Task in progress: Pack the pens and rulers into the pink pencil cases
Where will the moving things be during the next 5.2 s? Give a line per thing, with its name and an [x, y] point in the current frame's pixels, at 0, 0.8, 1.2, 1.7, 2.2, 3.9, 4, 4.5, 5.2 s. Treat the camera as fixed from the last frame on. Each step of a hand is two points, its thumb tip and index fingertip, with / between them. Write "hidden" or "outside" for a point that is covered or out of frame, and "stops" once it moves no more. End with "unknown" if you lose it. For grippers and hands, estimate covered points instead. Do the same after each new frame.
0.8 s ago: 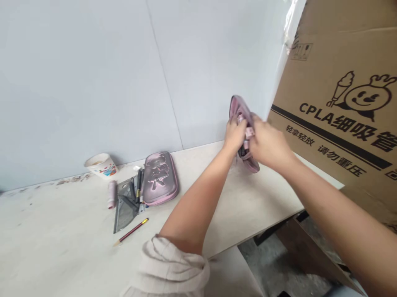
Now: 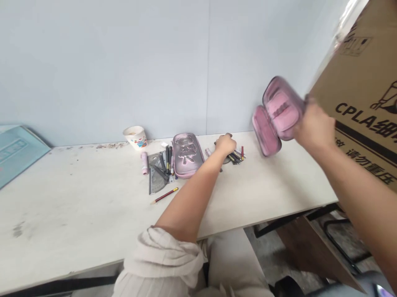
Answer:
dark purple-pink embossed pencil case: [277, 114] [265, 129] [265, 131] [335, 197] [298, 158] [269, 145] stops
slim pale pink pen: hidden hidden hidden [244, 145] [244, 145] hidden hidden [243, 138] [262, 134]
left hand: [233, 142]/[233, 137] [249, 121]/[250, 126] [240, 124]/[238, 130] [335, 176]/[333, 170] unknown
right hand: [298, 123]/[305, 99] [277, 145]/[260, 151] [275, 159]/[269, 165] [346, 140]/[340, 144] [299, 153]/[298, 149] [245, 148]/[242, 147] [244, 147]/[241, 146] [252, 136]/[251, 146] [270, 135]/[266, 134]

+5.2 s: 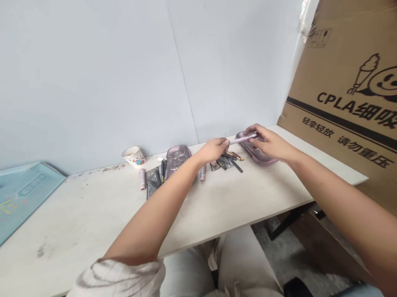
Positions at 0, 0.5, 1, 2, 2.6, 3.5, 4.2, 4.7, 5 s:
bunch of pens and stationery: [226, 161] [226, 161] [226, 161] [226, 161] [226, 161] [229, 158] [222, 157] [212, 166] [212, 166]
slim pale pink pen: [242, 139] [246, 144] [241, 147] [233, 147] [233, 145] [230, 163] stops
left hand: [233, 143]/[228, 152] [235, 146]/[230, 155] [235, 149]/[230, 157] [219, 145]/[217, 156] [221, 144]/[219, 154] [229, 160]/[223, 151] [223, 159]/[216, 148] [176, 182]/[172, 168] [180, 170]/[173, 166]
right hand: [248, 139]/[246, 139] [255, 142]/[254, 144] [250, 142]/[251, 149] [244, 147]/[241, 145] [244, 141]/[244, 147] [253, 150]/[253, 148] [230, 161]/[230, 155] [192, 165]/[195, 162] [189, 171]/[192, 164]

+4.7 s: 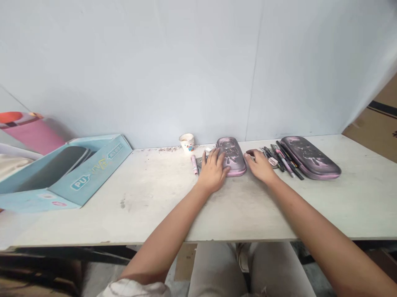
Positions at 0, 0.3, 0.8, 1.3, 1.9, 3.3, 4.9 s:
pink pencil case with embossed bear: [231, 156] [231, 155] [230, 131] [215, 145] [217, 149] [219, 138] [234, 162]
left hand: [231, 168]/[226, 154] [233, 157]/[223, 153] [234, 154]/[222, 143] [212, 156]/[214, 141] [215, 159]/[221, 145] [220, 147]/[219, 145] unknown
right hand: [245, 155]/[245, 153] [241, 160]/[242, 154] [242, 162]/[246, 144] [247, 159]/[251, 157] [245, 159]/[244, 159] [253, 153]/[253, 157] [253, 163]/[248, 155]

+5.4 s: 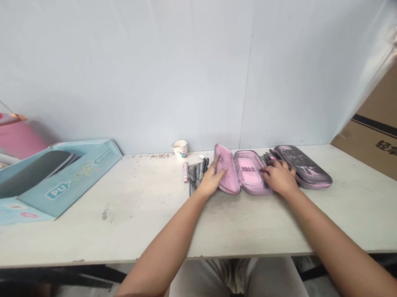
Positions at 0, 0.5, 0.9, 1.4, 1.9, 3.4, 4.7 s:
pink pencil case with embossed bear: [241, 172] [256, 175] [257, 175] stops
chunky pale pink highlighter: [185, 172] [185, 172] [186, 168] [226, 178] [225, 174] [164, 177] [156, 168]
short black pencil-lead case: hidden [190, 188] [190, 188] [190, 188] [190, 188] [188, 184] [177, 179]
left hand: [227, 168]/[221, 155] [233, 177]/[230, 166] [187, 169]/[179, 171] [228, 169]/[230, 178] [227, 166]/[231, 169] [158, 162]/[166, 165] [160, 162]/[161, 159]
right hand: [265, 172]/[261, 170] [279, 172]/[275, 168] [249, 169]/[245, 166] [225, 161]/[221, 162] [225, 167]/[222, 162] [185, 184]/[189, 183] [184, 175]/[182, 170]

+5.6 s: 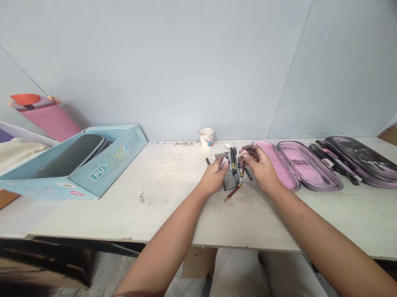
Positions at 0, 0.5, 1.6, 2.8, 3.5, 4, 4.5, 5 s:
chunky pale pink highlighter: [223, 163] [232, 163] [234, 160] [261, 148] [260, 152] [279, 141] [300, 152] [319, 161]
short black pencil-lead case: [208, 162] [208, 162] [208, 162] [208, 162] [208, 162] [208, 162] [208, 162] [232, 157]
right hand: [243, 155]/[243, 151] [238, 160]/[237, 157] [242, 160]/[231, 158] [285, 148]/[275, 158] [282, 151]/[270, 161] [284, 156]/[285, 156] [320, 162]/[324, 162] [250, 162]/[250, 160]

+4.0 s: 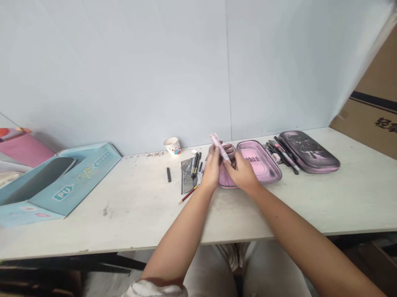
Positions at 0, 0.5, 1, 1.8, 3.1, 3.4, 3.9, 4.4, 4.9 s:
chunky pale pink highlighter: [220, 148] [242, 155] [263, 162] stops
short black pencil-lead case: [169, 174] [169, 174] [185, 168] [222, 154] [262, 170] stops
pink and lilac gel pen: hidden [206, 165] [206, 165] hidden [207, 158] [204, 162] [200, 165] [198, 156] [201, 157]
left hand: [221, 148]/[226, 145] [258, 181]/[256, 171] [175, 171]/[168, 168] [225, 160]/[226, 161] [207, 160]/[202, 159] [207, 155]/[209, 160] [201, 159]/[201, 160] [191, 155]/[189, 154] [195, 158]/[195, 156]
right hand: [226, 162]/[229, 161] [266, 162]/[273, 161] [203, 169]/[206, 167] [226, 165]/[230, 166] [219, 163]/[221, 162] [212, 151]/[213, 145] [225, 150]/[227, 149] [210, 159]/[211, 165] [213, 159]/[214, 159]

